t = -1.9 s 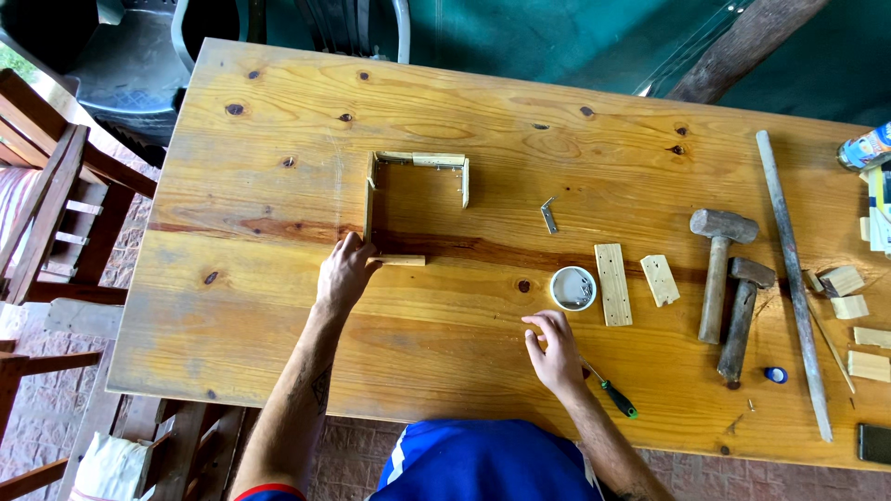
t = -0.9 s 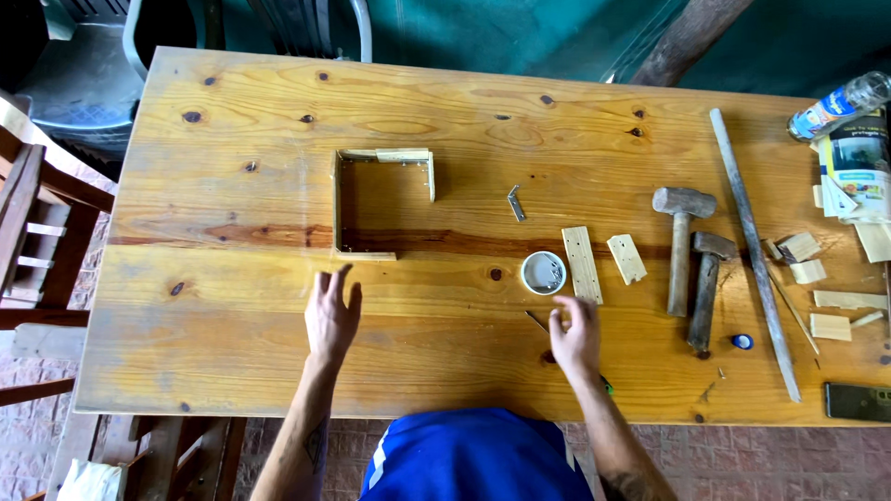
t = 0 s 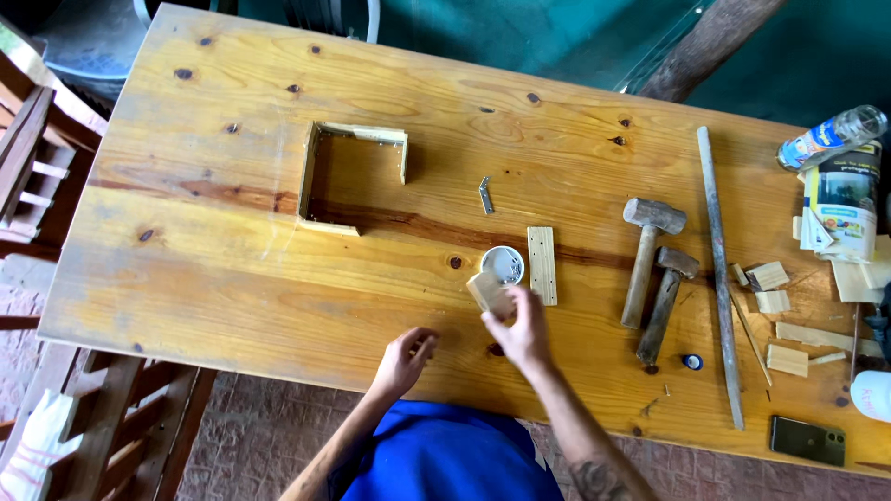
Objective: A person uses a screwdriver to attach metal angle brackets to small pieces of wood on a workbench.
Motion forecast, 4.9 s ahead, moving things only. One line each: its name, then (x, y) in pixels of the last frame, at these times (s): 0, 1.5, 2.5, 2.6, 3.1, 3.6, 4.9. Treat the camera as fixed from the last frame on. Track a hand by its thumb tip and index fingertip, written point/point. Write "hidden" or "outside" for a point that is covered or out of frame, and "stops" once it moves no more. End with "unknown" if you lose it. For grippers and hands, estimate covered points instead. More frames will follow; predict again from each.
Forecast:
short notched wood piece: (490, 294) (443, 315) (439, 312) stops
long drilled wood piece: (542, 266) (543, 264) (471, 327) stops
metal angle bracket: (484, 195) (484, 195) (484, 195) (484, 195) (484, 195) (455, 295) (455, 313)
left hand: (433, 339)/(438, 336) (446, 320)/(443, 317) (434, 315)/(438, 312) stops
right hand: (487, 314)/(508, 288) (533, 292)/(551, 271) (472, 357)/(482, 337) (475, 329)/(484, 327) (497, 187)/(489, 168) (458, 283)/(455, 285) (457, 304)/(451, 294)

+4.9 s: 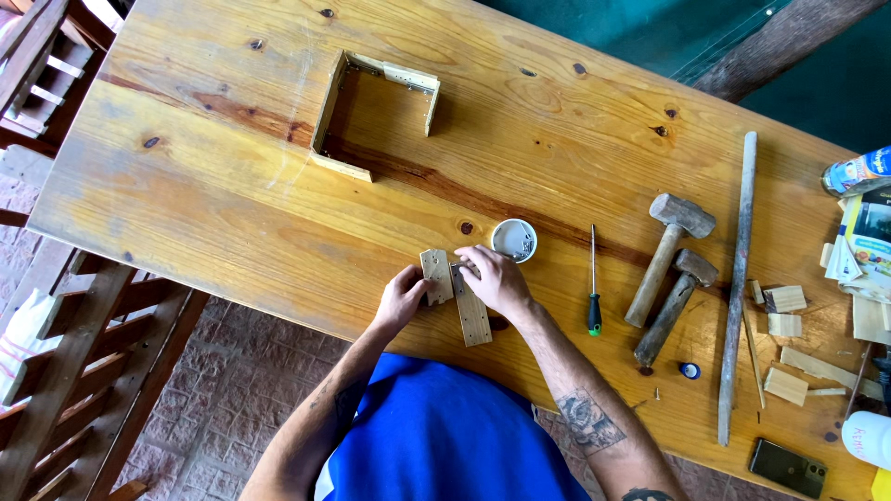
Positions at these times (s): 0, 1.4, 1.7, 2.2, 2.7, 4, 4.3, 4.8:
short notched wood piece: (436, 276) (468, 245) (425, 234) (474, 232) (476, 237) (453, 242) (444, 237) (429, 259)
left hand: (433, 280)/(433, 277) (455, 265)/(455, 248) (429, 254)/(423, 234) (444, 262)/(455, 240) (453, 258)/(457, 233) (446, 246)/(446, 227) (434, 241)/(434, 224) (424, 252)/(435, 249)
right hand: (463, 268)/(458, 256) (497, 226)/(493, 212) (475, 261)/(468, 248) (483, 238)/(479, 225) (485, 240)/(480, 227) (468, 254)/(472, 247) (485, 245)/(482, 240) (471, 264)/(465, 237)

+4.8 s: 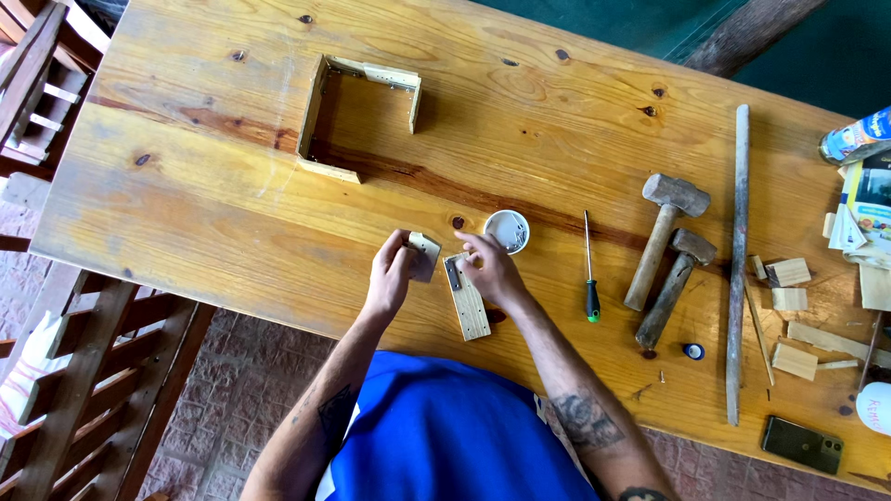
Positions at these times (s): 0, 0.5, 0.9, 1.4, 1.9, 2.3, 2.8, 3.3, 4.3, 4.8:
short notched wood piece: (420, 257) (446, 314) (414, 326) (416, 322) (418, 319) (419, 317) (443, 275) (474, 236) (430, 234) (445, 236)
metal angle bracket: (454, 276) (499, 274) (543, 293) (485, 280) (462, 273) (466, 273) (466, 271) (466, 271) (467, 258) (458, 263)
left hand: (415, 251)/(425, 248) (455, 287)/(460, 282) (435, 308)/(437, 286) (454, 319)/(430, 316) (450, 320)/(435, 313) (432, 282)/(426, 296) (436, 257)/(439, 253) (458, 258)/(450, 252) (429, 246)/(428, 232) (448, 251)/(447, 236)
right hand: (463, 259)/(456, 233) (503, 263)/(503, 259) (550, 284)/(546, 282) (496, 267)/(487, 262) (465, 257)/(459, 253) (468, 258)/(463, 254) (487, 249)/(485, 237) (501, 233)/(506, 219) (467, 251)/(466, 252) (459, 262)/(466, 260)

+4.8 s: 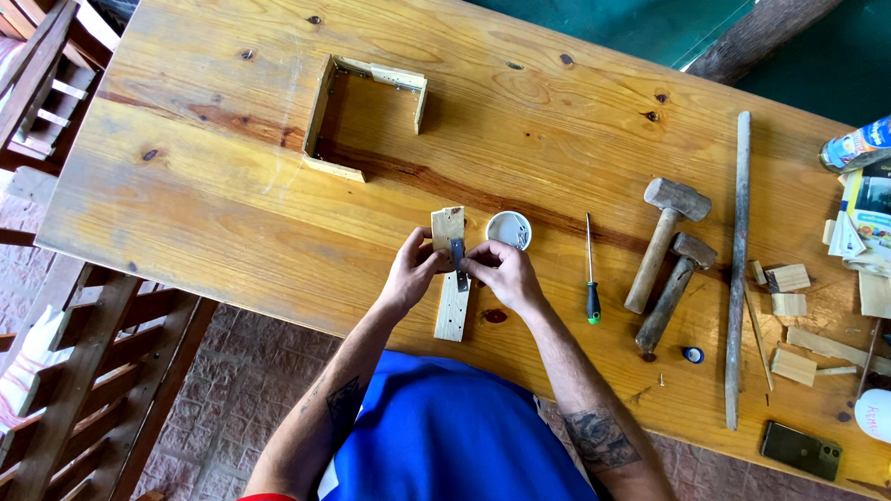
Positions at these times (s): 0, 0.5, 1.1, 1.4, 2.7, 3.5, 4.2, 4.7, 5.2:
short notched wood piece: (447, 237) (447, 236) (455, 239) (465, 235) (422, 254) stops
small metal screw: hidden hidden hidden hidden hidden (521, 230) (481, 263) (470, 266) (469, 265)
left hand: (450, 251)/(449, 236) (457, 257)/(446, 242) (467, 259)/(456, 241) (473, 254)/(461, 236) (455, 302)/(466, 281) (457, 304)/(472, 285) (459, 303)/(472, 285) (459, 302)/(470, 285) (468, 285)/(464, 276)
right hand: (461, 262)/(468, 260) (460, 264)/(466, 257) (470, 254)/(473, 240) (467, 270)/(471, 252) (473, 261)/(473, 257) (529, 232)/(525, 228) (485, 264)/(487, 262) (474, 269)/(473, 264) (467, 267)/(473, 265)

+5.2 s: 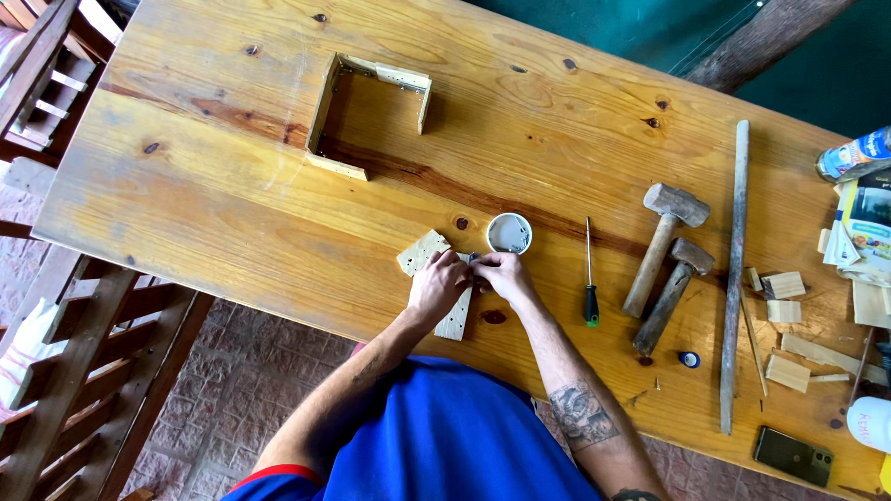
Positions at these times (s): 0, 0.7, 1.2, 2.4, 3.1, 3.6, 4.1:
green and black screwdriver: (589, 276) (589, 276) (591, 276) (529, 271) (510, 269) (500, 262) (488, 266)
right hand: (468, 266)/(473, 264) (476, 265)/(477, 264) (582, 305)/(596, 284) (549, 278)/(557, 261) (517, 272)/(524, 256) (496, 264)/(507, 236) (500, 274)/(489, 244)

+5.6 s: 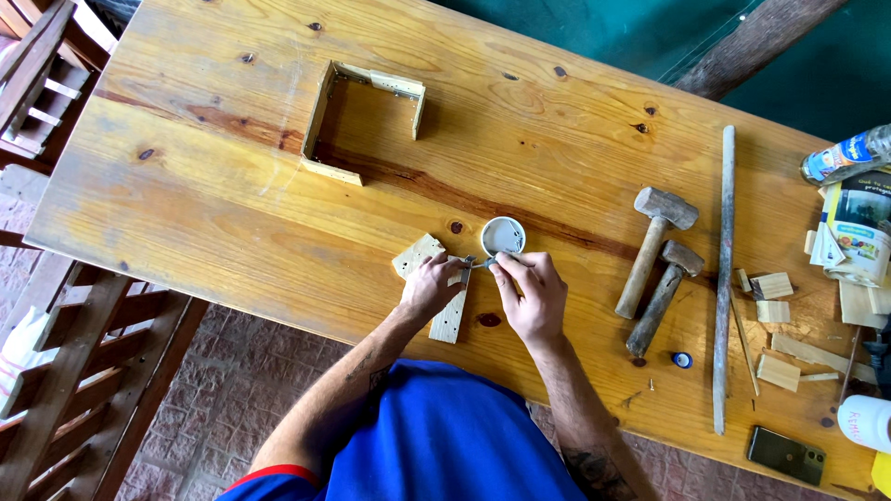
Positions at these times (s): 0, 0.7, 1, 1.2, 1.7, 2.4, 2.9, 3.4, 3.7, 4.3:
green and black screwdriver: (486, 263) (482, 256) (481, 256) (483, 251) (489, 256) (484, 256) (502, 259) (595, 273) (574, 279) (534, 286)
right hand: (497, 268)/(499, 255) (496, 257)/(491, 243) (494, 258)/(490, 245) (491, 255)/(494, 242) (488, 258)/(499, 255) (484, 261)/(485, 244) (489, 252)/(515, 256) (596, 291)/(619, 297) (566, 305)/(584, 296) (520, 248)/(519, 243)

